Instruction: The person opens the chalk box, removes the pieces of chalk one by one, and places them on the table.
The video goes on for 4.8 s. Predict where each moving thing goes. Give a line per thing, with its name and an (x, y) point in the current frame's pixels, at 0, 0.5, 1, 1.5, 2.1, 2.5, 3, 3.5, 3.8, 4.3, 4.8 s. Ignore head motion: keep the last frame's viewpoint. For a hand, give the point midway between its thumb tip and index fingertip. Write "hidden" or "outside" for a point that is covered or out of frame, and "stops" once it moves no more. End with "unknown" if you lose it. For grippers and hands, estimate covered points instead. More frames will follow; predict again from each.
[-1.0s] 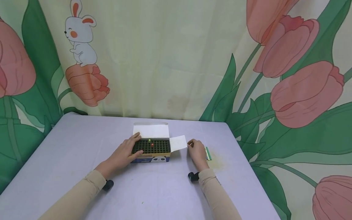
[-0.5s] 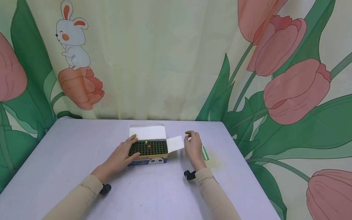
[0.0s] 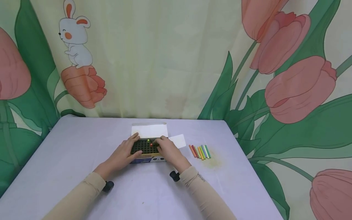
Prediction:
red-orange chalk stick: (151, 145) (151, 145) (151, 144) (151, 144) (151, 144) (150, 143) (151, 142) (153, 139) (155, 144) (160, 136) (178, 131)
right hand: (156, 146) (153, 147) (151, 147) (151, 147) (151, 145) (151, 143) (153, 139) (155, 135) (156, 135) (161, 126) (179, 122)

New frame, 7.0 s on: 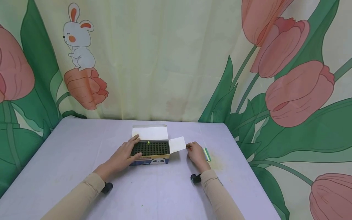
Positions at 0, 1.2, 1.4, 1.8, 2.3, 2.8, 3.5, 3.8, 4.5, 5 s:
right hand: (189, 149) (190, 139) (187, 135) (173, 133) (159, 143) (152, 147) (149, 145) (149, 144) stops

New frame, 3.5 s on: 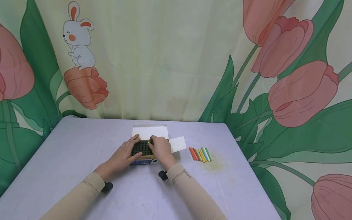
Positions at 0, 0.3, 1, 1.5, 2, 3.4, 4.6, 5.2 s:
lime green chalk stick: (149, 142) (149, 142) (149, 141) (149, 141) (149, 141) (151, 138) (168, 134) (181, 134)
right hand: (150, 144) (149, 144) (150, 143) (150, 141) (150, 141) (153, 135) (170, 127) (182, 126)

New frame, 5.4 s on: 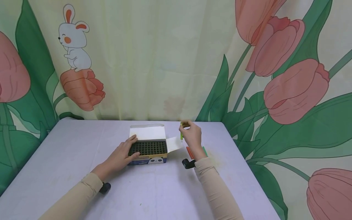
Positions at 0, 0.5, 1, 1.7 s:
lime green chalk stick: (181, 132) (186, 139) (183, 150) (185, 155)
right hand: (182, 126) (187, 132) (185, 143) (184, 149)

